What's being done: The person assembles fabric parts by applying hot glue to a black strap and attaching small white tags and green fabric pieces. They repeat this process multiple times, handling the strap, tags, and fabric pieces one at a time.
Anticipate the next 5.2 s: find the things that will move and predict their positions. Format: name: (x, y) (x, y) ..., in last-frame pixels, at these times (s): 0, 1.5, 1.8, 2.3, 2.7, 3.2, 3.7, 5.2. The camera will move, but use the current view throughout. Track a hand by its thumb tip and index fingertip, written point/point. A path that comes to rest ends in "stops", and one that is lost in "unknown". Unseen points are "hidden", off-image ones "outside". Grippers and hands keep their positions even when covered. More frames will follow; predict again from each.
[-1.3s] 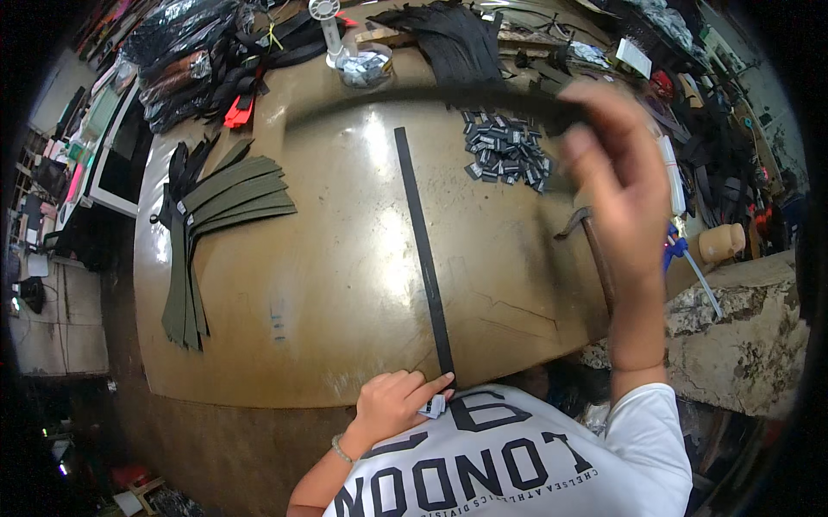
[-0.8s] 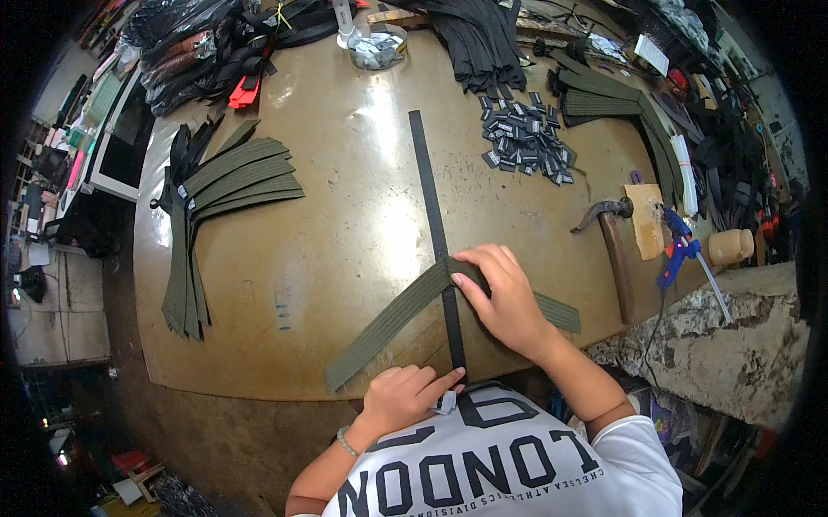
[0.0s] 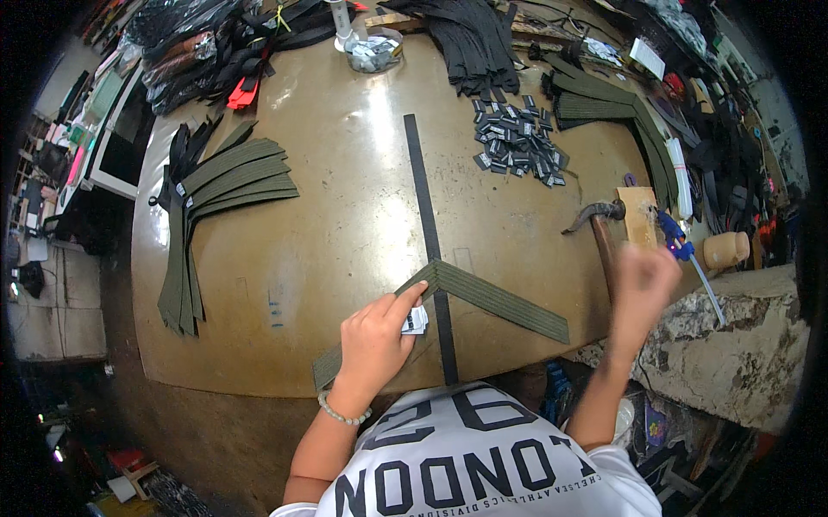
blue hot glue gun: (675, 238) (519, 302) (681, 235) (648, 252) stops
bunch of white tags: (415, 321) (415, 318) (409, 318) (409, 314) (411, 326) (405, 382) (427, 370) (422, 301)
black strap: (431, 242) (431, 242) (431, 242) (431, 242) (431, 242) (431, 242) (433, 260) (430, 227)
green V-shaped fabric piece: (437, 274) (438, 274) (437, 274) (438, 274) (438, 284) (434, 285) (434, 285) (451, 287)
small black label: hidden hidden hidden (498, 161) (499, 271) (450, 295) (445, 292) (445, 287)
left hand: (408, 316)/(423, 287) (411, 315)/(421, 285) (416, 305)/(411, 284) (419, 302)/(409, 282) (418, 313)/(412, 292) (418, 374)/(424, 343) (434, 381)/(435, 324) (433, 303)/(431, 268)
right hand: (620, 258)/(636, 268) (529, 306)/(543, 266) (675, 233)/(683, 240) (503, 169)/(500, 159) (515, 272)/(508, 264) (453, 294)/(452, 284) (444, 290)/(449, 275) (444, 226)/(463, 221)

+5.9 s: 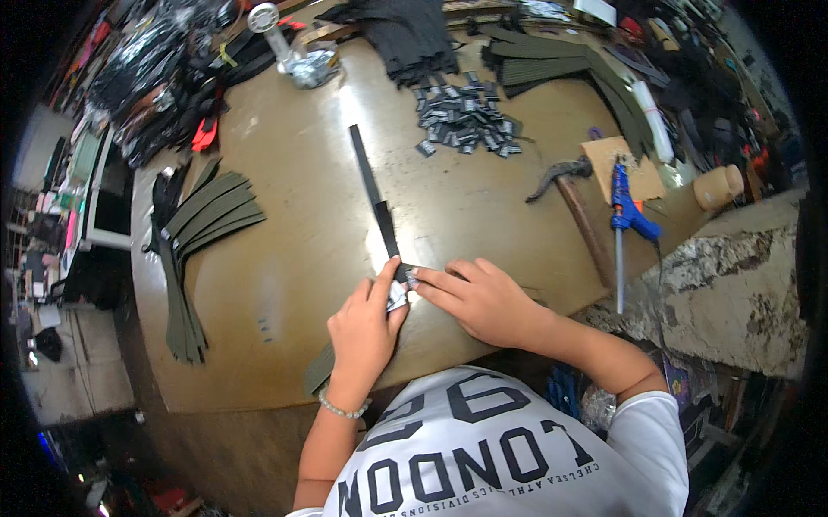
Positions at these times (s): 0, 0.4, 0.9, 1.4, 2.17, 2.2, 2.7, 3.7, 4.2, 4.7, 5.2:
blue hot glue gun: (626, 204) (622, 199) (647, 193) (644, 195) (644, 195) (644, 195) (644, 195) (644, 195) (644, 195) (538, 205) (436, 229)
claw hammer with wooden handle: (578, 213) (578, 213) (578, 213) (527, 218) (527, 206) (520, 184) stops
bunch of white tags: (397, 296) (348, 319) (375, 323) (372, 322) (391, 321) (389, 324) (376, 289) (396, 279) (389, 276) (390, 305) (392, 305)
black strap: (383, 220) (382, 218) (382, 218) (382, 218) (388, 227) (388, 224) (415, 225) (421, 306) stops
green V-shaped fabric piece: (404, 273) (412, 281) (412, 281) (412, 279) (411, 278) (411, 275) (443, 311) (406, 266) (405, 269) (396, 269) (391, 271)
left hand: (403, 302)/(396, 259) (362, 305)/(357, 283) (382, 313)/(377, 290) (374, 311)/(369, 287) (400, 318)/(384, 305) (401, 320)/(388, 307) (392, 286)/(376, 268) (396, 283)/(397, 258) (392, 274)/(391, 255) (394, 305)/(389, 279) (396, 308)/(390, 278)
right hand: (452, 302)/(433, 284) (633, 226)/(642, 199) (650, 221)/(652, 220) (529, 254)/(537, 254) (549, 240)/(556, 217) (545, 240)/(550, 215) (411, 292)/(421, 300) (429, 296)/(412, 278) (593, 269)/(602, 271) (553, 226)/(559, 191) (457, 249)/(464, 202)

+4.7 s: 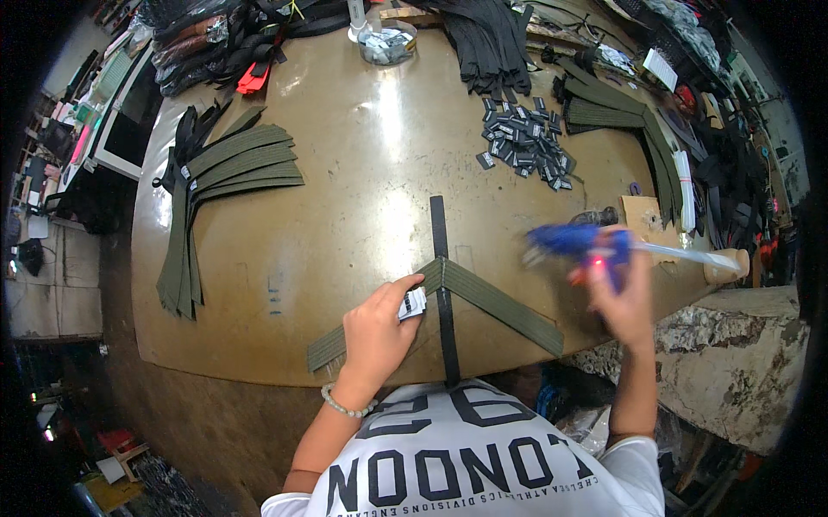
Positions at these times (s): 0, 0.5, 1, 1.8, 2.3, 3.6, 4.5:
blue hot glue gun: (585, 246) (504, 245) (548, 279) (664, 254) stops
bunch of white tags: (413, 304) (415, 304) (407, 299) (397, 299) (382, 292) (407, 319) (416, 284)
single white tag: hidden hidden hidden (436, 298) (406, 322) (451, 307) (437, 276)
left hand: (416, 305)/(419, 278) (417, 307)/(420, 277) (413, 296)/(410, 265) (426, 285)/(414, 242) (386, 266)/(390, 233) (441, 314)/(434, 311) (428, 287)/(412, 279)
right hand: (589, 267)/(599, 236) (500, 266)/(516, 223) (564, 301)/(569, 275) (435, 310)/(425, 296) (408, 362)/(397, 348) (457, 314)/(449, 308) (444, 271)/(450, 269)

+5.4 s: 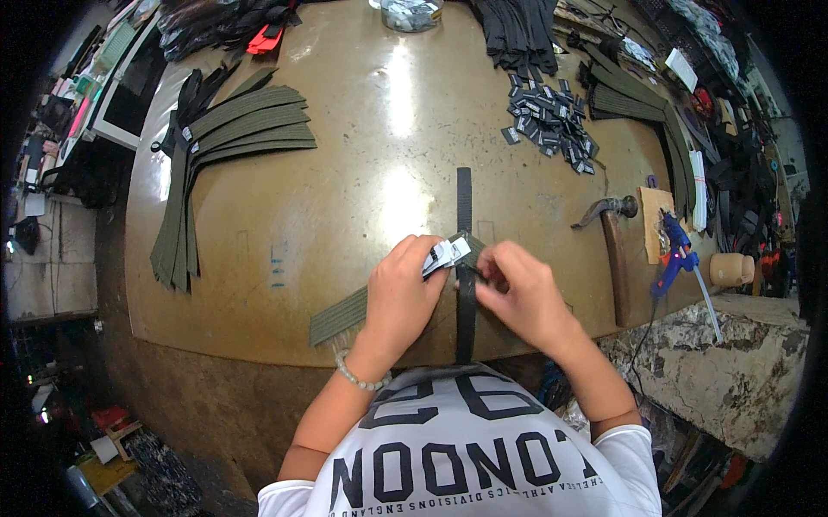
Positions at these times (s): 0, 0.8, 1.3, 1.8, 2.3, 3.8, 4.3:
claw hammer with wooden handle: (615, 251) (615, 251) (612, 234) (483, 273) (621, 245) (614, 228) (614, 228)
bunch of white tags: (439, 258) (457, 268) (425, 266) (420, 276) (433, 205) (405, 213) (417, 311)
black strap: (466, 291) (477, 254) (463, 184) (463, 184) (489, 163) hidden hidden
green V-shaped fabric piece: (471, 248) (491, 260) (472, 254) (463, 244) (486, 211) hidden hidden
single white tag: (461, 248) (453, 251) (448, 253) (459, 233) (470, 211) hidden hidden
black strap: hidden hidden hidden hidden hidden (448, 120) (461, 183)
left hand: (444, 264)/(438, 248) (459, 270)/(460, 238) (431, 272)/(433, 231) (414, 281)/(420, 257) (417, 224)/(427, 196) (422, 213)/(409, 215) (433, 312)/(430, 301)
right hand: (477, 282)/(486, 270) (473, 201)/(464, 199) (613, 247)/(619, 259) (488, 302)/(507, 299) (622, 252)/(631, 252) (562, 242)/(583, 218) (467, 91)/(460, 100)

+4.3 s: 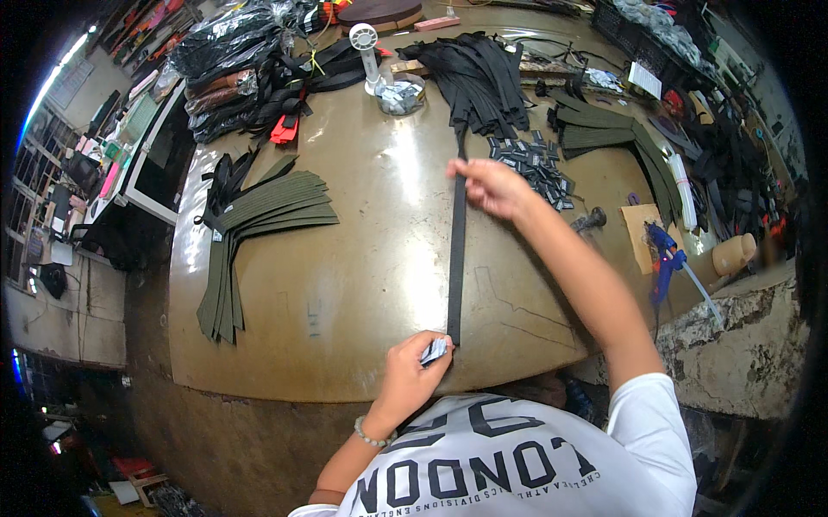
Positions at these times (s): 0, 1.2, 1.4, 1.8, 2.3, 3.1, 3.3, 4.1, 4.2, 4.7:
blue hot glue gun: (668, 255) (668, 255) (669, 247) (508, 292) (485, 273) (649, 266) (629, 268) stops
bunch of white tags: (433, 350) (436, 366) (436, 369) (437, 372) (439, 374) (425, 376) (423, 376) (435, 373) stops
black strap: (458, 239) (436, 266) (437, 272) (437, 267) (437, 263) (435, 266) (436, 263) (437, 265) (438, 275) (436, 262)
green V-shaped fabric piece: hidden hidden hidden hidden hidden hidden hidden (519, 116) (452, 213) (444, 291)
left hand: (447, 349)/(444, 341) (455, 372)/(450, 333) (454, 376)/(450, 337) (457, 381)/(451, 341) (459, 383)/(451, 343) (450, 383)/(443, 345) (448, 387)/(440, 347) (458, 380)/(450, 343) stops
right hand: (454, 160)/(450, 168) (680, 283)/(689, 286) (664, 240)/(677, 235) (518, 310)/(526, 274) (495, 288)/(504, 258) (658, 290)/(668, 275) (678, 187)/(683, 180) (610, 108)/(599, 79) (481, 230)/(472, 192) (457, 299)/(454, 283)

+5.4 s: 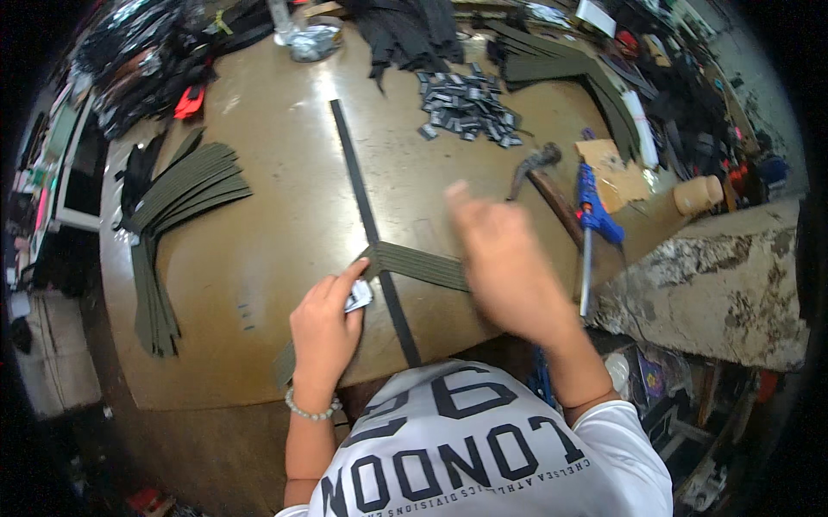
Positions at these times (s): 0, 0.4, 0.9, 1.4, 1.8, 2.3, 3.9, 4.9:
blue hot glue gun: (593, 209) (600, 201) (481, 217) (427, 215) (440, 269) (644, 183) (640, 193) (640, 193)
bunch of white tags: (358, 296) (354, 297) (362, 295) (367, 293) (366, 291) (364, 296) (407, 377) (387, 317)
black strap: (367, 222) (367, 222) (367, 222) (367, 222) (367, 222) (367, 222) (378, 239) (379, 240)
green V-shaped fabric piece: (379, 256) (378, 256) (383, 256) (382, 257) (383, 254) (382, 256) (390, 270) (390, 270)
left hand: (356, 300)/(364, 265) (354, 299)/(360, 264) (363, 302)/(364, 264) (365, 299)/(365, 262) (366, 298)/(364, 260) (363, 300)/(364, 263) (403, 379)/(416, 345) (394, 323)/(387, 303)
right hand: (491, 247)/(477, 204) (601, 220)/(614, 189) (479, 241)/(494, 191) (427, 233)/(444, 191) (440, 289)/(457, 247) (644, 181)/(651, 192) (403, 269)/(404, 261) (410, 272)/(411, 262)

